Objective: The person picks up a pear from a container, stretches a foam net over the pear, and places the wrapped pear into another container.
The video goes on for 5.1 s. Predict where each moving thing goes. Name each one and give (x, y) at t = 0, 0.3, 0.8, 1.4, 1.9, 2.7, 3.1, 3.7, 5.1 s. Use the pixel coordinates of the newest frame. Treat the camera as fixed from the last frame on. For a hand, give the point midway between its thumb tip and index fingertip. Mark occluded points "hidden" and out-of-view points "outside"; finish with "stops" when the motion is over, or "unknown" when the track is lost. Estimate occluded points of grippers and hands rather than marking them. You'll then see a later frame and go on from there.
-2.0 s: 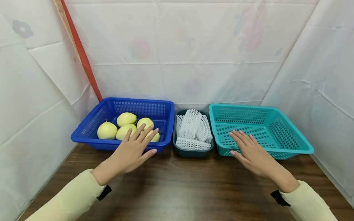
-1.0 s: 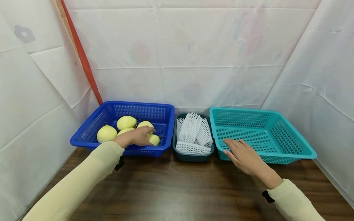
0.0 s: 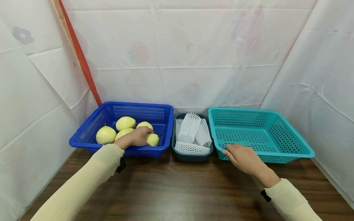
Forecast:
yellow pear: (152, 140) (152, 137) (151, 126) (166, 127) (179, 136) (189, 147) (190, 156) (188, 166) (189, 174)
left hand: (148, 141) (148, 137) (148, 124) (162, 124) (175, 133) (184, 145) (185, 155) (184, 165) (184, 173)
right hand: (222, 156) (222, 155) (220, 154) (203, 137) (183, 136) (186, 146) (187, 155) (186, 166) (192, 151)

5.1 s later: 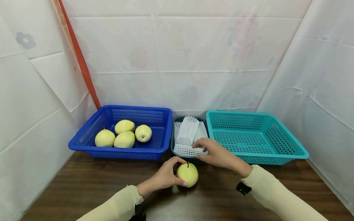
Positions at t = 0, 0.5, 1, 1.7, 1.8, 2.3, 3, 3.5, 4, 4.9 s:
white foam net: (188, 130) (188, 130) (185, 130) (189, 126) (189, 125) (192, 127) (200, 149) (199, 149) (196, 148) (196, 153)
left hand: (183, 175) (182, 176) (182, 176) (182, 177) (182, 177) (182, 177) (182, 176) (178, 159) (175, 150) (179, 145)
right hand: (190, 152) (182, 137) (183, 135) (187, 118) (188, 115) (191, 116) (202, 137) stops

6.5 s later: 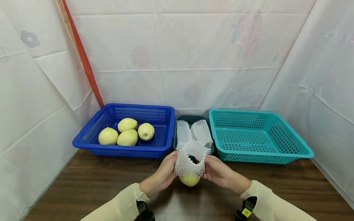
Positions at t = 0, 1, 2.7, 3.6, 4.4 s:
yellow pear: (190, 175) (190, 175) (189, 175) (192, 170) (189, 163)
white foam net: (191, 159) (190, 166) (188, 168) (191, 163) (188, 158)
left hand: (178, 155) (175, 162) (176, 168) unknown
right hand: (190, 157) (192, 165) (193, 169) (194, 162) (195, 159)

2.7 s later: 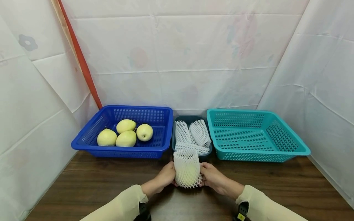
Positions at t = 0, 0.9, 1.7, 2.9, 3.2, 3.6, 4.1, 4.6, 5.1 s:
yellow pear: (188, 174) (190, 170) (188, 163) (191, 165) (190, 164) (189, 164) (187, 165) (190, 163) (193, 164)
white foam net: (187, 168) (190, 163) (186, 158) (191, 161) (190, 160) (190, 161) (187, 160) (190, 160) (193, 161)
right hand: (192, 168) (193, 161) (193, 159) (196, 162) (196, 163) (195, 162) (195, 152) (183, 162) (186, 163)

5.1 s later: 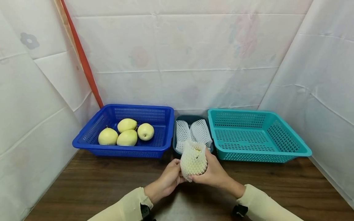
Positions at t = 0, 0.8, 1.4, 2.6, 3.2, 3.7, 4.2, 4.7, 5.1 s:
yellow pear: (194, 164) (218, 128) (228, 115) (225, 127) (225, 130) (230, 127) stops
white foam net: (194, 160) (217, 125) (226, 113) (223, 127) (222, 129) (228, 127) stops
left hand: (181, 163) (165, 137) (159, 144) stops
right hand: (186, 162) (212, 127) (223, 115) (222, 129) (221, 130) (220, 124) (215, 144) (216, 155) (216, 155)

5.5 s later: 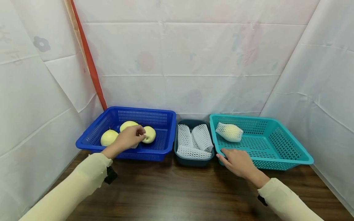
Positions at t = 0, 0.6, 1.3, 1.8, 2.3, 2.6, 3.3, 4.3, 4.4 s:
yellow pear: (130, 142) (130, 142) (131, 139) (132, 136) (138, 127) (147, 125) (177, 135) (191, 148) (192, 150)
left hand: (140, 135) (129, 135) (129, 140) (130, 137) (137, 128) (147, 126) (177, 135) (188, 145) (188, 147)
right hand: (217, 159) (216, 159) (217, 159) (216, 158) (215, 153) (213, 146) (197, 135) (187, 142) (188, 144)

